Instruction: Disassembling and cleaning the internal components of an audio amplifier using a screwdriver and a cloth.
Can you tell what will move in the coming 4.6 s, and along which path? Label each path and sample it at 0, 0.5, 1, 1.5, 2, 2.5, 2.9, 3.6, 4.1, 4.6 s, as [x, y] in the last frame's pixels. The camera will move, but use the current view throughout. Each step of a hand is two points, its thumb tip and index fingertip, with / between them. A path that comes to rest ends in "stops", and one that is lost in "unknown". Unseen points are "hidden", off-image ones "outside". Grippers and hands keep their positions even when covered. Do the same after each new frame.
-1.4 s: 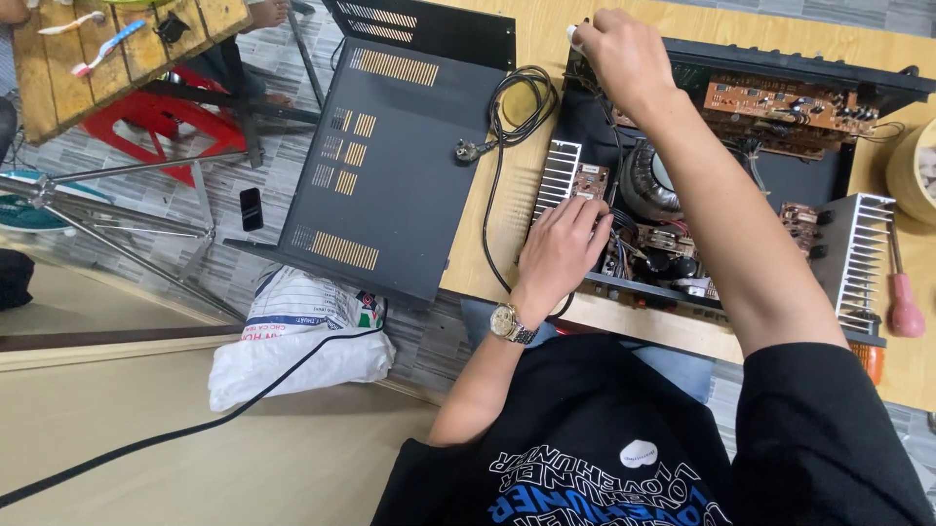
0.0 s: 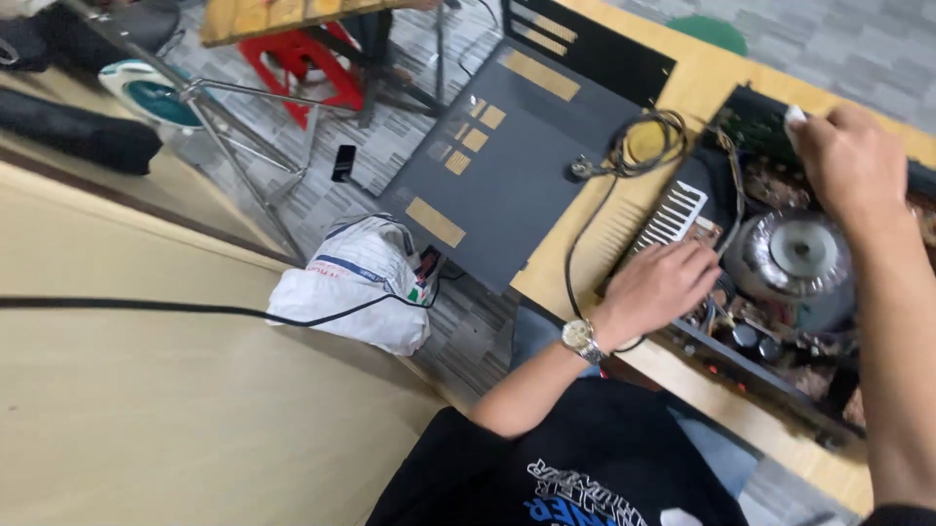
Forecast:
black audio amplifier chassis: [804, 278] [804, 278] [804, 278] [804, 278] [804, 278] [804, 278] [849, 301] [865, 305] [858, 307] [863, 324]
small white cleaning cloth: [794, 118] [741, 166] [685, 217] [623, 273] [767, 360] [829, 430] [884, 492] [878, 484] [877, 484] [883, 510]
left hand: [719, 274]/[715, 265] [720, 279]/[716, 275] [634, 299]/[642, 284] [607, 297]/[609, 282] [614, 298]/[609, 286] [601, 304]/[593, 293] [600, 310]/[599, 284] [597, 298]/[595, 301] [601, 294]/[594, 297] [600, 307]/[582, 313]

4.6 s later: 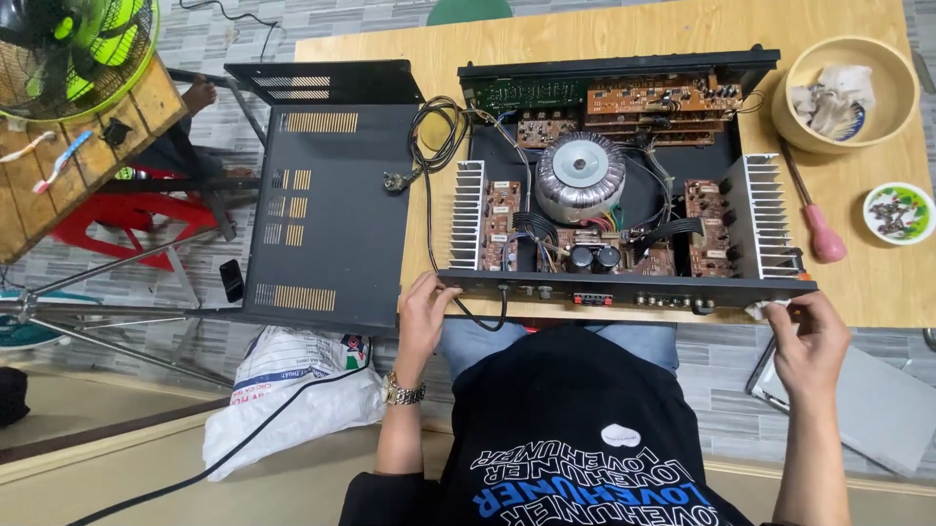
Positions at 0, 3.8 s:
black audio amplifier chassis: [614, 187] [677, 84]
small white cleaning cloth: [760, 308] outside
left hand: [458, 286]/[447, 300] [643, 131]/[611, 63]
right hand: [772, 302]/[779, 311] outside

